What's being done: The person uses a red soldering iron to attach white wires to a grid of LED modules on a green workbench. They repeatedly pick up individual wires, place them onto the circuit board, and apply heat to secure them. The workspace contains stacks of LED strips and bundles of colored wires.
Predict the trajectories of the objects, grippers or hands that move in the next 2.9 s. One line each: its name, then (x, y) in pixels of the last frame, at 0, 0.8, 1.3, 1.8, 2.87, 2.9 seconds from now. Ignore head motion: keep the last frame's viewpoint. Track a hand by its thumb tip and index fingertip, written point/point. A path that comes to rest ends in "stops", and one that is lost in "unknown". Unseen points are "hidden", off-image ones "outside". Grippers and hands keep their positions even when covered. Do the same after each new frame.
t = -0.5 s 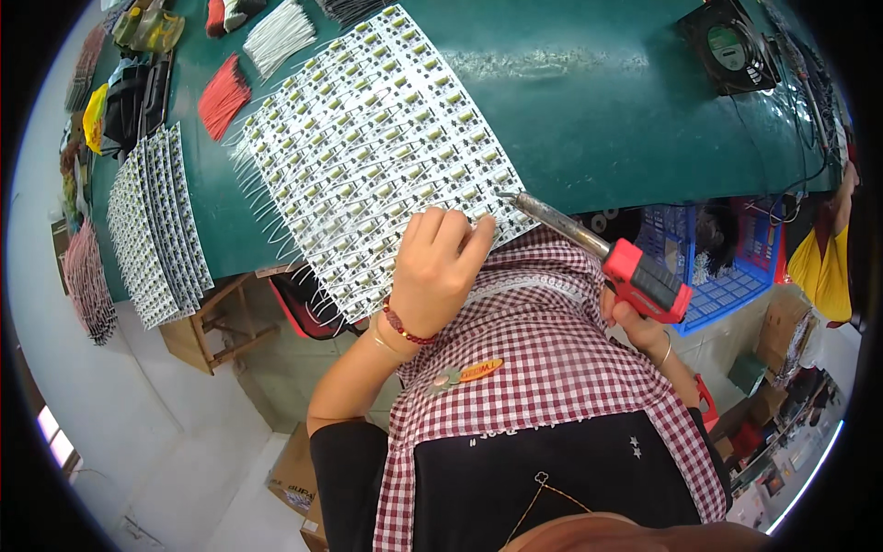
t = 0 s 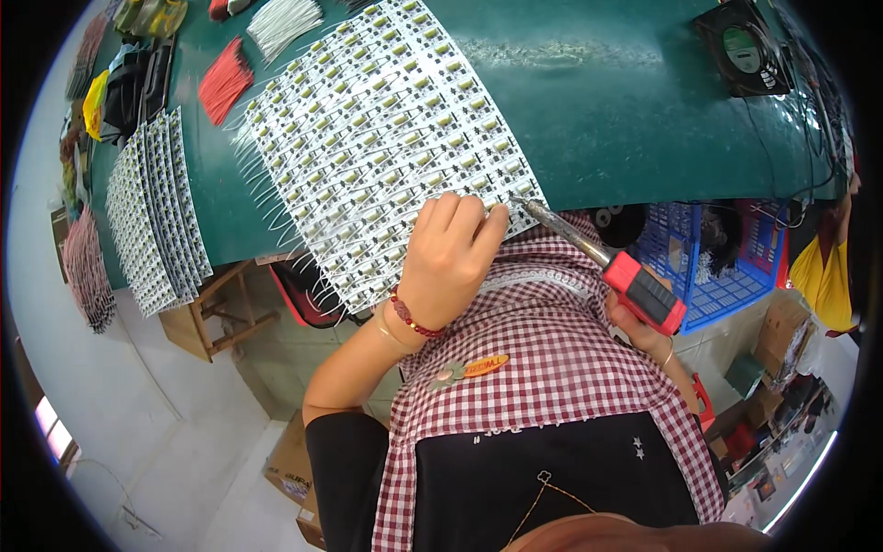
left hand: (481, 229)/(503, 209) (472, 219)/(496, 199) (472, 211)/(497, 192) stops

